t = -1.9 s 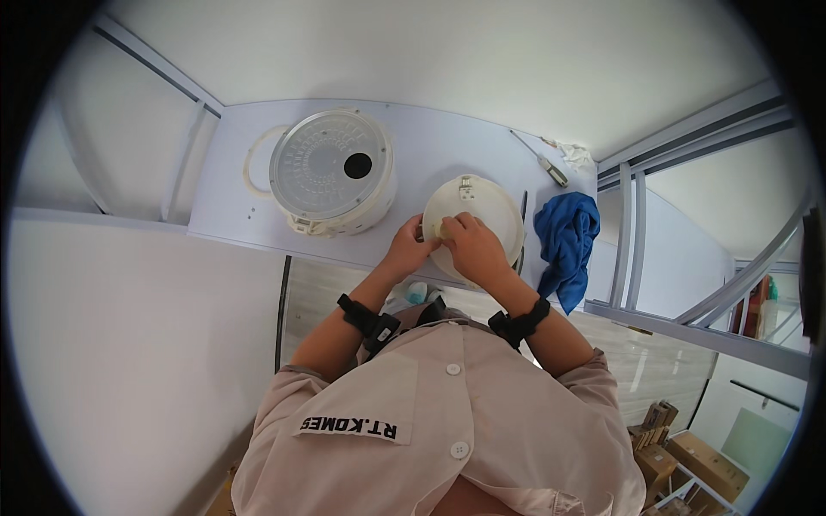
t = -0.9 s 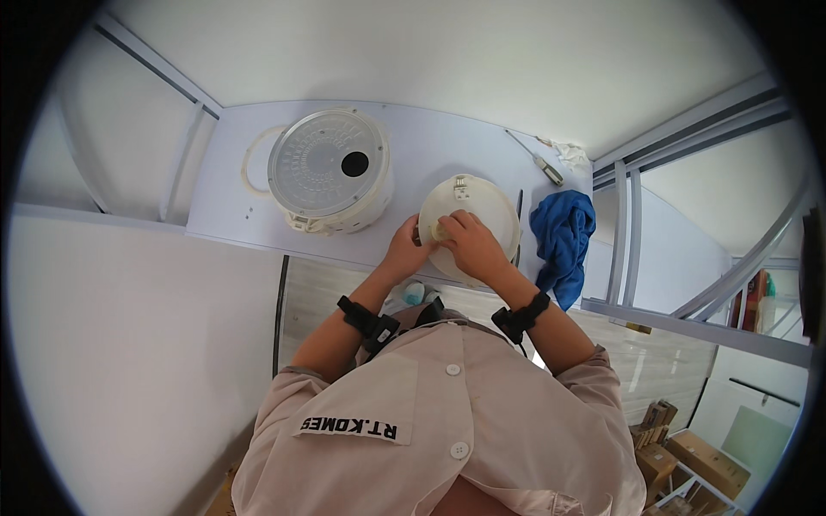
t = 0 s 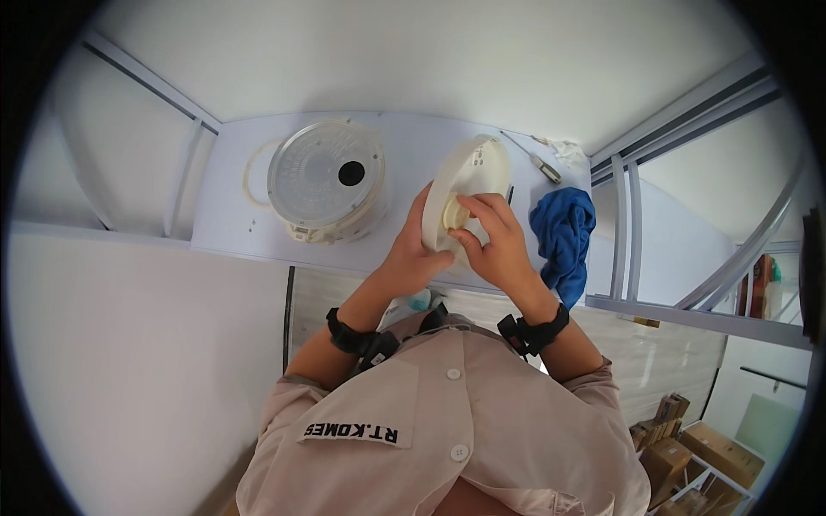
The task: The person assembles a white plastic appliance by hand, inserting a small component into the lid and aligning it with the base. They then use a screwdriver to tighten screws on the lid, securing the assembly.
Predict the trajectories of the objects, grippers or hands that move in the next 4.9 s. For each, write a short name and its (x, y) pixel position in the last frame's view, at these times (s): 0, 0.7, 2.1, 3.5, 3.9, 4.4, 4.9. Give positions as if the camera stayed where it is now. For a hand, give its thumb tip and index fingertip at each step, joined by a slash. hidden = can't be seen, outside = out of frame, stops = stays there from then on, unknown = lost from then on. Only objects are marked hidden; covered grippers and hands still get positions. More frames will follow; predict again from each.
round white cooker lid: (466, 200) (475, 200) (481, 214) (501, 227) (499, 233) (501, 237) (493, 232)
small cream steam valve cap: (454, 213) (462, 215) (465, 228) (488, 221) (485, 224) (483, 229) (478, 224)
left hand: (446, 254)/(438, 181) (446, 258)/(443, 177) (448, 268)/(448, 189) (451, 225)/(453, 190) (459, 231)/(451, 193) (466, 238)/(457, 195) (471, 242)/(459, 195)
right hand: (453, 230)/(458, 198) (460, 234)/(466, 203) (460, 248)/(471, 215) (476, 240)/(497, 205) (473, 243)/(491, 207) stops

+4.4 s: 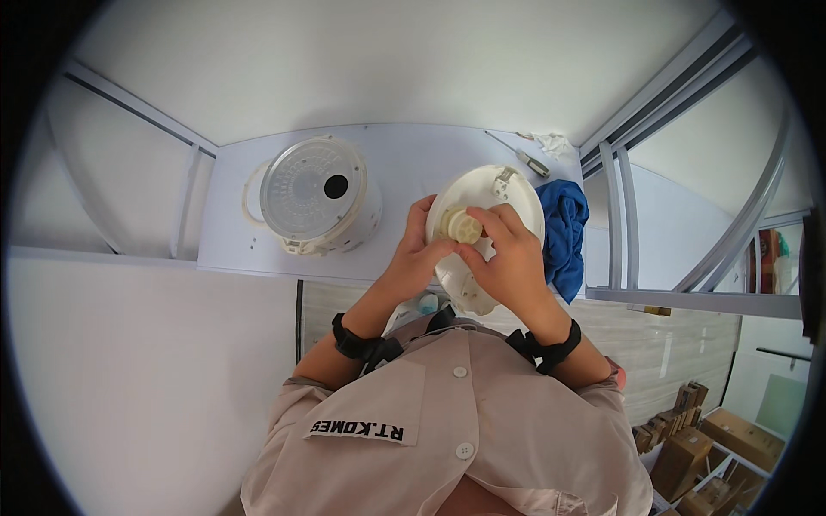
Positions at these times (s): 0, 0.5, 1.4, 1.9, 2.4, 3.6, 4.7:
round white cooker lid: (485, 235) (477, 230) (470, 236) (468, 230) (472, 227) (480, 231) (480, 229)
small cream steam valve cap: (465, 228) (460, 224) (457, 229) (458, 225) (460, 222) (464, 219) (484, 212)
left hand: (449, 239)/(440, 198) (455, 242)/(441, 198) (450, 247)/(437, 201) (452, 247)/(439, 197) (457, 244)/(444, 193) (434, 225)/(434, 185) (440, 221)/(441, 182)
right hand: (458, 247)/(468, 212) (463, 244)/(467, 211) (457, 248)/(459, 217) (458, 244)/(459, 212) (462, 240)/(463, 209) (454, 240)/(470, 200) (484, 234)/(488, 192)

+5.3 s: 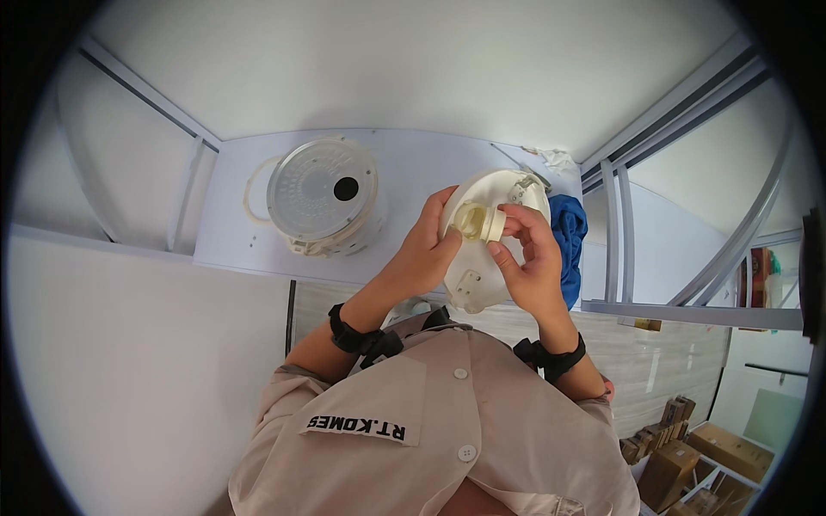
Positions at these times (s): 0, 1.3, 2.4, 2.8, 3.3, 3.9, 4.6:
round white cooker lid: (494, 239) (490, 242) (480, 244) (473, 221) (491, 239) (490, 226) (478, 228)
small cream steam valve cap: (493, 224) (473, 229) (460, 223) (441, 213) hidden hidden hidden
left hand: (457, 229)/(458, 190) (458, 239)/(458, 196) (444, 230)/(443, 194) (425, 230)/(421, 184) (444, 253)/(470, 240) (437, 253)/(425, 190) (456, 235)/(426, 177)
right hand: (489, 245)/(498, 209) (476, 251)/(477, 222) (483, 243)/(501, 206) (530, 236)/(547, 211) (586, 234)/(550, 215) (530, 264)/(551, 213) (514, 260)/(519, 227)

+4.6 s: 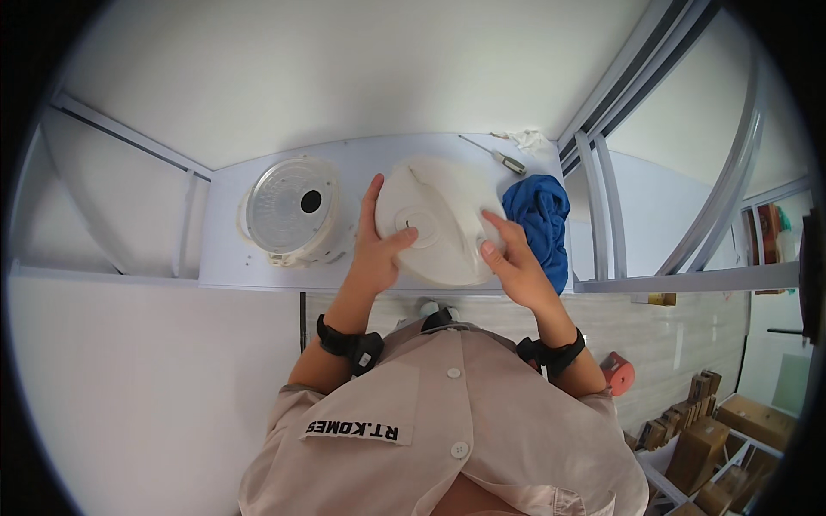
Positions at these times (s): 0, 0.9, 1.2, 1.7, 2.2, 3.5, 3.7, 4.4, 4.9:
round white cooker lid: (440, 221) (457, 255) (471, 258) (465, 273) (458, 274) (429, 267) (430, 268) (430, 265) (422, 251)
small cream steam valve cap: hidden (431, 214) (446, 219) (432, 239) (423, 241) hidden hidden hidden hidden
left hand: (415, 231)/(385, 179) (402, 211)/(414, 194) (438, 260)/(403, 191) (447, 292)/(410, 201) (441, 294)/(399, 201) (402, 240)/(421, 208) (400, 244)/(419, 211) (436, 271)/(422, 210) (383, 259)/(397, 213)
right hand: (479, 248)/(486, 214) (502, 233)/(460, 242) (520, 227)/(488, 218) (495, 254)/(474, 231) (495, 243)/(465, 226) (452, 241)/(438, 260) (448, 235)/(439, 255) (451, 248)/(442, 264) (445, 239)/(434, 232)

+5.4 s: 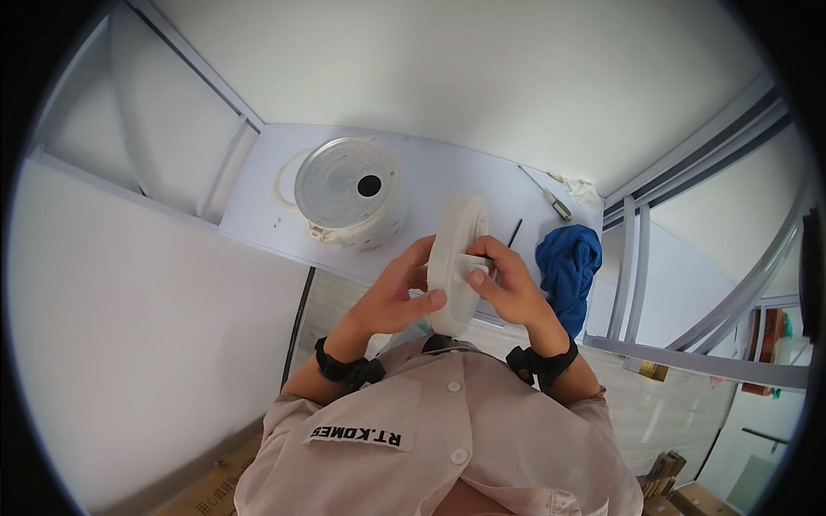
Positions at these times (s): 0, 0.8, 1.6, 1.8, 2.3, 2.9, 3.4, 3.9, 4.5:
round white cooker lid: (457, 264) (386, 212) (350, 165) (342, 162) (354, 174) (360, 180) (365, 184) stops
left hand: (445, 295)/(448, 240) (317, 188)/(343, 170) (308, 181)/(303, 147) (303, 167)/(300, 140) (319, 168)/(322, 143) (331, 170)/(335, 143) (333, 174)/(336, 145) stops
right hand: (460, 284)/(465, 263) (430, 208)/(451, 151) (394, 172)/(416, 165) (359, 181)/(401, 170) (349, 207)/(417, 185) (347, 217)/(411, 189) (380, 201)/(429, 179) (380, 197)/(414, 171) unknown

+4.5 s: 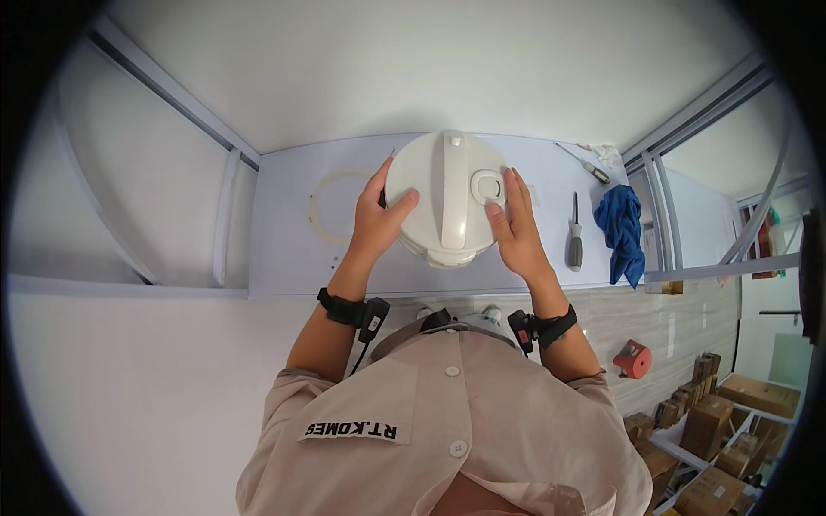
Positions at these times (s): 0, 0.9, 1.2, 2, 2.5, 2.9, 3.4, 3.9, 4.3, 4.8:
round white cooker lid: (450, 195) (450, 193) (450, 192) (450, 192) (450, 193) (451, 192) (447, 194) (444, 195) (446, 201) (436, 216)
left hand: (415, 193)/(392, 161) (391, 190)/(380, 164) (372, 194)/(366, 171) (389, 205)/(372, 179) (405, 189)/(389, 156) (404, 187)/(383, 153) (464, 194)/(439, 155) (459, 205)/(426, 170) (453, 200)/(442, 154) (460, 185)/(438, 170)

